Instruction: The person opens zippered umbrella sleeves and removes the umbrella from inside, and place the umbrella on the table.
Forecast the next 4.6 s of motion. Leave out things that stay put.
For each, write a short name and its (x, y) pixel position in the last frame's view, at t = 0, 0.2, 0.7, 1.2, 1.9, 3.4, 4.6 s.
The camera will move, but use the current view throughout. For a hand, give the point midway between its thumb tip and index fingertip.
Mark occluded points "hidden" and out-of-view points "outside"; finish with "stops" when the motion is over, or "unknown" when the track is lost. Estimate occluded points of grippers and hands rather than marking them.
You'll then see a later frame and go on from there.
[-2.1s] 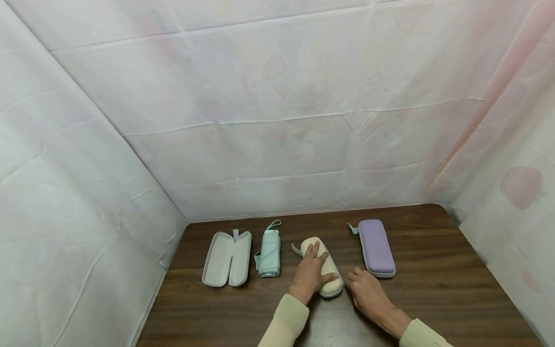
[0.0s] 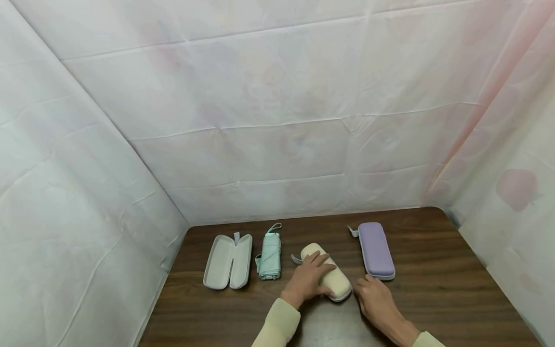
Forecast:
left hand: (334, 283) (334, 283) (335, 282) (336, 281) (340, 279) (336, 273) (331, 270)

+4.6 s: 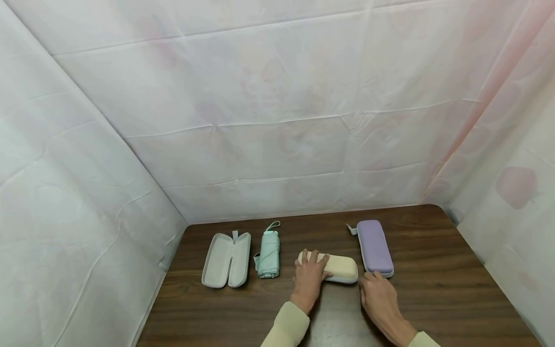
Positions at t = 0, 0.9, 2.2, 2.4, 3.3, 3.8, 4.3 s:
right hand: (364, 290) (358, 293) (353, 293) (352, 293) (344, 293) (345, 291) (346, 287)

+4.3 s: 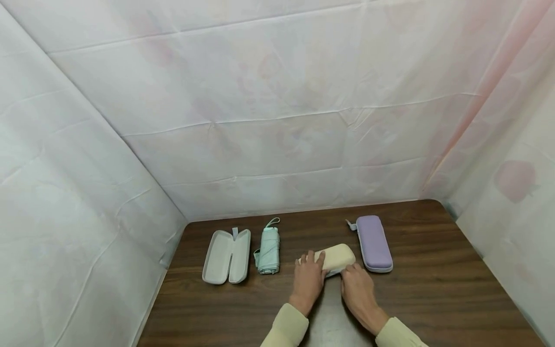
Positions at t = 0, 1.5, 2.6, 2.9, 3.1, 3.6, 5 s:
right hand: (346, 282) (333, 285) (334, 284) (334, 281) (336, 283) (336, 286) (330, 287)

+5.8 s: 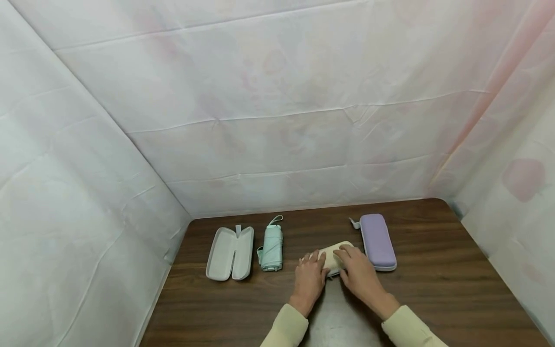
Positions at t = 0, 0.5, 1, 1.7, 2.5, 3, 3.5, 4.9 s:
right hand: (337, 263) (339, 258) (340, 260) (339, 265) (339, 274) (337, 277) (337, 280) (331, 283)

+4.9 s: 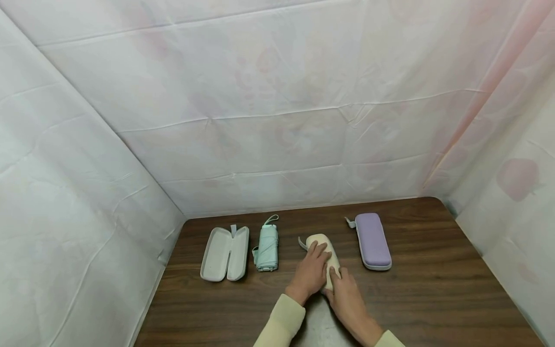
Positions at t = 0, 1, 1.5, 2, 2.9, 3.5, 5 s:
cream zippered umbrella case: (323, 262) (324, 262) (324, 262) (323, 260) (316, 261) stops
left hand: (329, 261) (331, 269) (336, 274) (328, 268) (308, 267) (303, 267) (302, 268)
right hand: (327, 283) (339, 280) (341, 275) (339, 275) (339, 271) (323, 267) (319, 262)

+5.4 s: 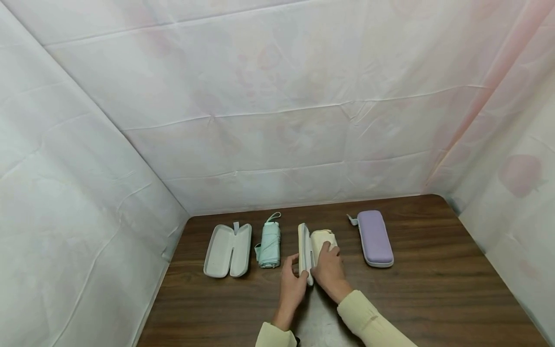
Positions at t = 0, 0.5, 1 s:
cream folded umbrella: (326, 256) (326, 254) (334, 241)
left hand: (303, 265) (296, 264) (289, 261)
right hand: (321, 258) (327, 254) (337, 242)

